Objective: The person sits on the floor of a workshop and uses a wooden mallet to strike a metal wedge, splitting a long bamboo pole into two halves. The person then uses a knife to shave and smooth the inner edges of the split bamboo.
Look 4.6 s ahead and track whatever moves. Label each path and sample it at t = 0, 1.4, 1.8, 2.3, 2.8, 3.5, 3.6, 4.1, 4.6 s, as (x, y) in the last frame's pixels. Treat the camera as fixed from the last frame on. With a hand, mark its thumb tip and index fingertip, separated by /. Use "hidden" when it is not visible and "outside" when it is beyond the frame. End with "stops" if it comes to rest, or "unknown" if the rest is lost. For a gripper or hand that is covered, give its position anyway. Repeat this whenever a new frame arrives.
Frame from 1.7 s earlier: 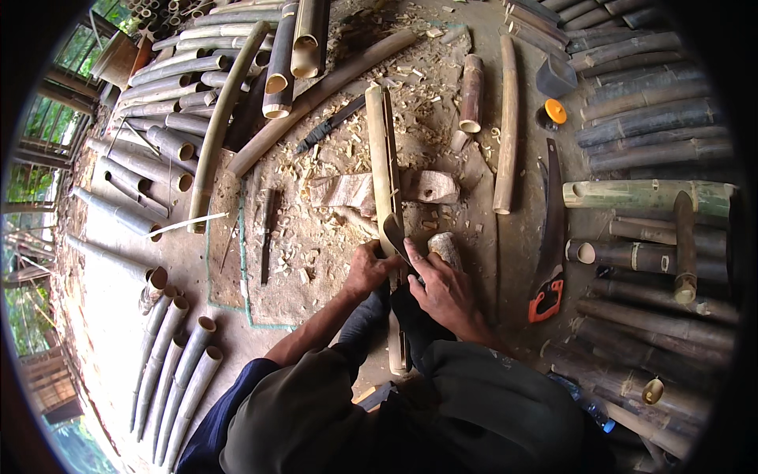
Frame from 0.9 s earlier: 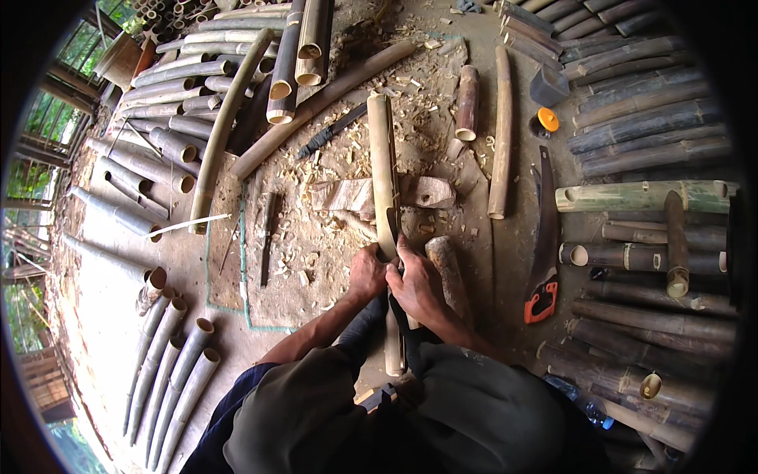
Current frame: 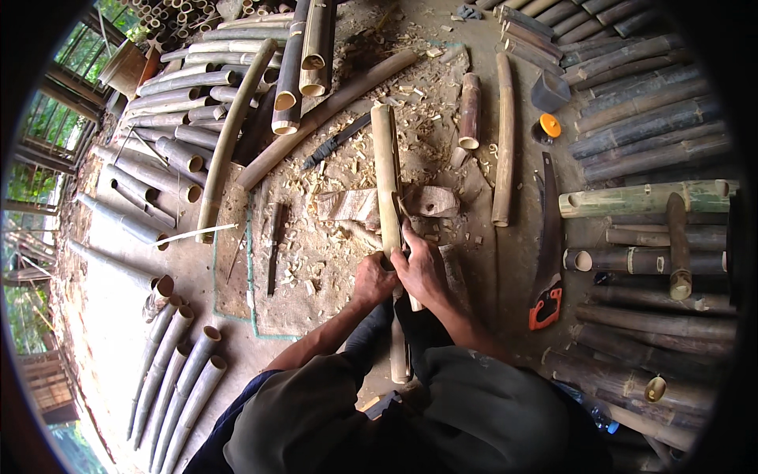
curved knife with wooden handle: (405, 246) (403, 201) (402, 132) (475, 220) (473, 237) (425, 264) (423, 268) (432, 263) (420, 262)
left hand: (403, 268)/(390, 264) (407, 270)/(393, 267) (406, 271)/(394, 266) (391, 221)/(406, 198) (432, 164)/(433, 159) (403, 269)/(398, 264) stops
right hand: (394, 248)/(405, 222) (394, 191)/(405, 175) (393, 113)/(399, 104) (470, 208)/(469, 198) (473, 226)/(467, 216) (428, 251)/(411, 249) (423, 254)/(407, 255) (426, 254)/(424, 263) (413, 248)/(415, 266)

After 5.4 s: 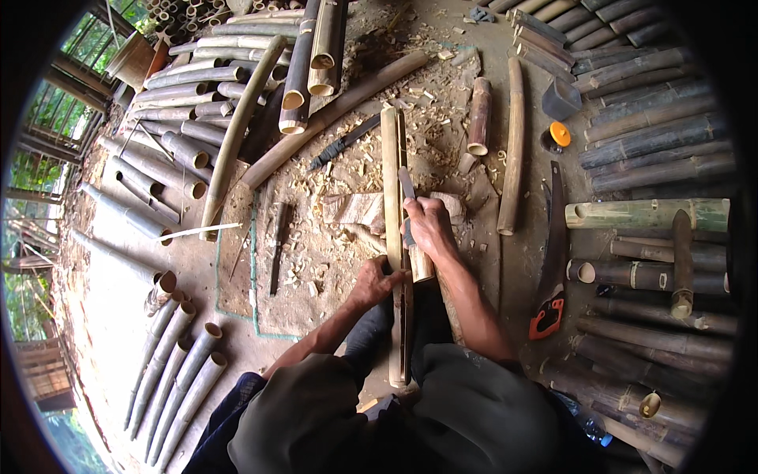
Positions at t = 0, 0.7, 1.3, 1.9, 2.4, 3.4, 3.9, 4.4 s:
curved knife with wooden handle: (411, 223) (407, 198) (410, 196) (409, 160) (429, 279) (415, 240) (415, 232) (416, 222)
right hand: (408, 201)/(405, 219) (402, 173)/(399, 189) (410, 176)/(404, 195) (399, 133)/(399, 140) (424, 277)/(419, 265) (406, 232)/(412, 224) (408, 221)/(409, 224) (407, 214)/(404, 213)

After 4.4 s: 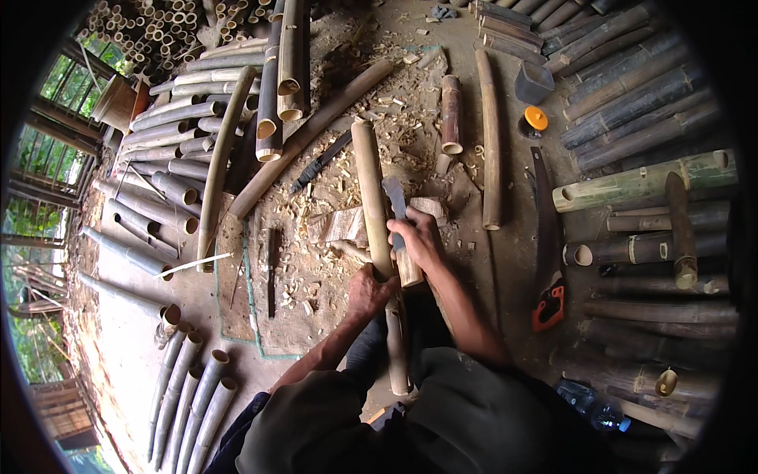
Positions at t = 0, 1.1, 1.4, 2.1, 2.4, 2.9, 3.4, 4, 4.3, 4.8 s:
curved knife with wooden handle: (402, 231) (410, 185) (417, 274) (414, 282) (415, 278) (403, 275) (399, 264) (402, 241) (392, 203) (406, 190)
left hand: (397, 281)/(379, 279) (394, 285)/(391, 276) stops
right hand: (390, 224)/(389, 224) (401, 178)/(399, 180) (409, 281)/(411, 280) (404, 290)/(412, 281) (405, 287)/(411, 278) (392, 278)/(402, 264) (390, 262)/(403, 248) (388, 238)/(400, 228) (381, 196)/(396, 188) (394, 190)/(402, 180)

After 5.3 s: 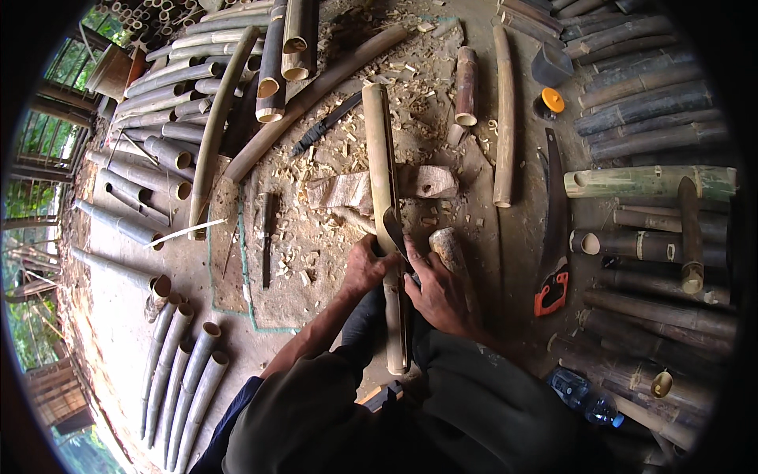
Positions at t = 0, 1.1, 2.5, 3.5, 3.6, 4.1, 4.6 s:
pale slit bamboo pole: (385, 223) (386, 223) (387, 224) (393, 211) (370, 215) (370, 215) (363, 220)
curved knife with wooden handle: (405, 257) (404, 246) (409, 199) (438, 236) (434, 233) (415, 241) (437, 253)
left hand: (397, 256)/(388, 247) (396, 252)/(382, 244) (403, 259)/(386, 252) (371, 86)/(365, 89) (355, 51)/(348, 59) outside (383, 262)/(375, 255)
right hand: (409, 279)/(409, 238) (394, 252)/(406, 228) (396, 194)/(407, 180) (418, 237)/(442, 215) (412, 231)/(435, 215) (383, 256)/(419, 231) (440, 241)/(427, 233)

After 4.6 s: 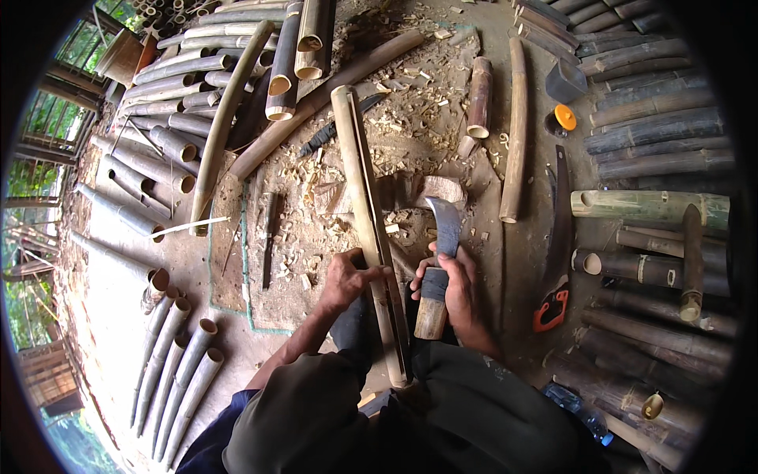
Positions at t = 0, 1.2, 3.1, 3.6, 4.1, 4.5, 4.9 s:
pale slit bamboo pole: (372, 235) (387, 237) (386, 234) stops
curved knife with wooden handle: (441, 265) (419, 258) (438, 124) (443, 173) (459, 213) (439, 137) (445, 202)
left hand: (386, 271)/(377, 263) (399, 281)/(394, 271) (410, 282)/(387, 269) (411, 282)/(390, 270) (406, 283)/(390, 270) stops
right hand: (444, 254)/(432, 245) (421, 239)/(408, 238) (435, 124)/(430, 115) (442, 175)/(438, 171) (450, 200)/(441, 195) (432, 119)/(420, 125) (439, 178)/(420, 187)

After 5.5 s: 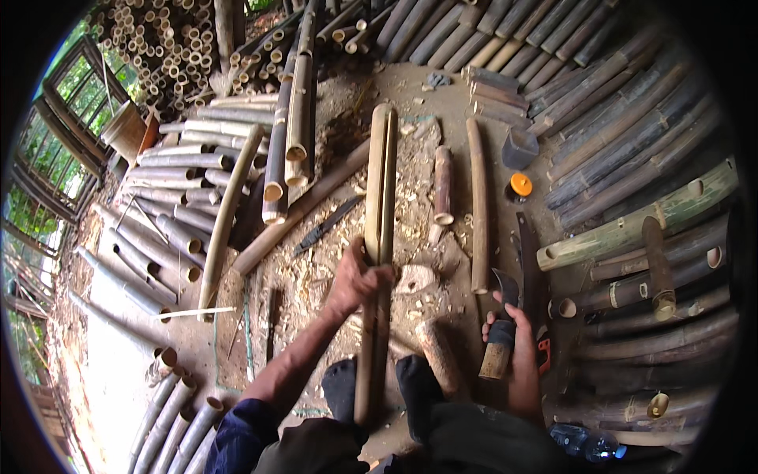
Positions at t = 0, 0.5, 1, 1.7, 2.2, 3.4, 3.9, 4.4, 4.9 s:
pale slit bamboo pole: (378, 255) (345, 257) (377, 301) stops
curved knife with wooden handle: (503, 325) (516, 356) (447, 350) (412, 368) (425, 334) (407, 341) (422, 285) (414, 367) (411, 347)
left hand: (394, 270)/(379, 249) (338, 236)/(346, 232) (379, 304)/(392, 287) (396, 367)/(386, 361) (394, 369)/(383, 362) (395, 367)/(383, 362) (394, 362)/(379, 350) (392, 362)/(384, 356) (393, 363)/(384, 359)
right hand: (509, 305)/(493, 294) (517, 348)/(514, 333) (444, 346)/(439, 332) (410, 360)/(400, 357) (425, 328)/(414, 321) (404, 334)/(396, 328) (418, 274)/(410, 267) (410, 366)/(403, 354) (409, 341)/(399, 332)

